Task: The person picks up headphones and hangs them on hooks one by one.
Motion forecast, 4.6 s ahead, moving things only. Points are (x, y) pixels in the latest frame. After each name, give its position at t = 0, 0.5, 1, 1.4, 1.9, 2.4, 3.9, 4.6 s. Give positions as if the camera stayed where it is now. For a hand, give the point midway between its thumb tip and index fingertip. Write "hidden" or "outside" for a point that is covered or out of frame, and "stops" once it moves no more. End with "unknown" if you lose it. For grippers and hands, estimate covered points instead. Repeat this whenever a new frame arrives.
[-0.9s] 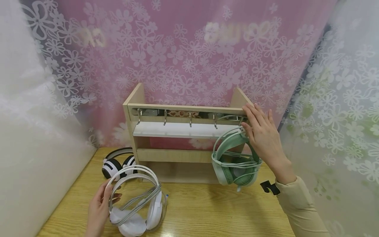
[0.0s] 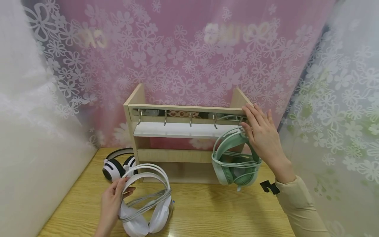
white headphones with wrapped gray cable: (145, 200) (153, 192) (157, 183) (160, 180) (165, 175) (170, 170) (179, 159) (184, 157)
left hand: (131, 177) (138, 168) (143, 160) (146, 156) (151, 152) (155, 146) (168, 134) (174, 133)

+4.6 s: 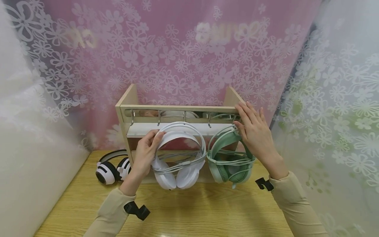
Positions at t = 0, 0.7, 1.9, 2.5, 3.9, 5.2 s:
left hand: (168, 133) (169, 133) (172, 133) (171, 134) (161, 139) (135, 152)

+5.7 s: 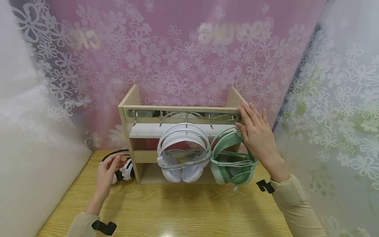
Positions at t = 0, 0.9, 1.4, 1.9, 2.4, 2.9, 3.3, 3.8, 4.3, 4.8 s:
black and white headphones: (117, 167) (117, 167) (117, 167) (117, 167) (116, 167) (115, 169) (115, 171) (114, 176) (114, 178) (113, 179)
left hand: (126, 155) (116, 157) (118, 160) (118, 163) (118, 165) (115, 168) (114, 172) (112, 175) (112, 178) (113, 180)

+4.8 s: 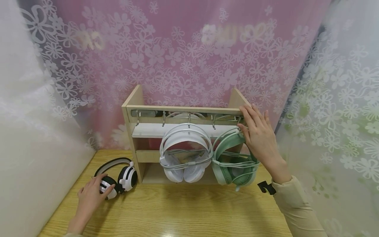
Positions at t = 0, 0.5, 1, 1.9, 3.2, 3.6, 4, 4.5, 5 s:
black and white headphones: (116, 178) (116, 181) (117, 186) (117, 189) (117, 189) (117, 189) (116, 190) (116, 191) (115, 194)
left hand: (116, 179) (116, 183) (116, 187) (117, 190) (99, 175) unknown

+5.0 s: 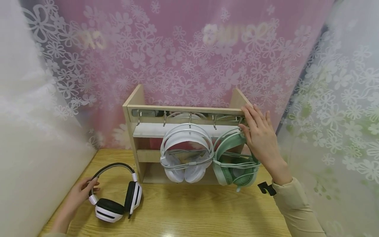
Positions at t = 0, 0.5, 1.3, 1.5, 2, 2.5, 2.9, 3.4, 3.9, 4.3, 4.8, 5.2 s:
black and white headphones: (116, 193) (117, 196) (116, 199) (116, 198) (121, 195) (123, 186) (124, 178) (122, 169) (121, 163) (124, 154) (128, 149) (132, 150)
left hand: (102, 178) (103, 181) (100, 182) (100, 183) (107, 176) (111, 164) (112, 155) (109, 146) (108, 139) (111, 130) (118, 125) (122, 127)

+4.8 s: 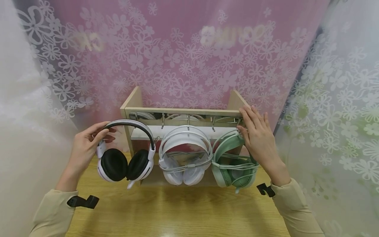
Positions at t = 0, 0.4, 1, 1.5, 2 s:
left hand: (116, 128) (120, 130) (120, 134) (117, 141) unknown

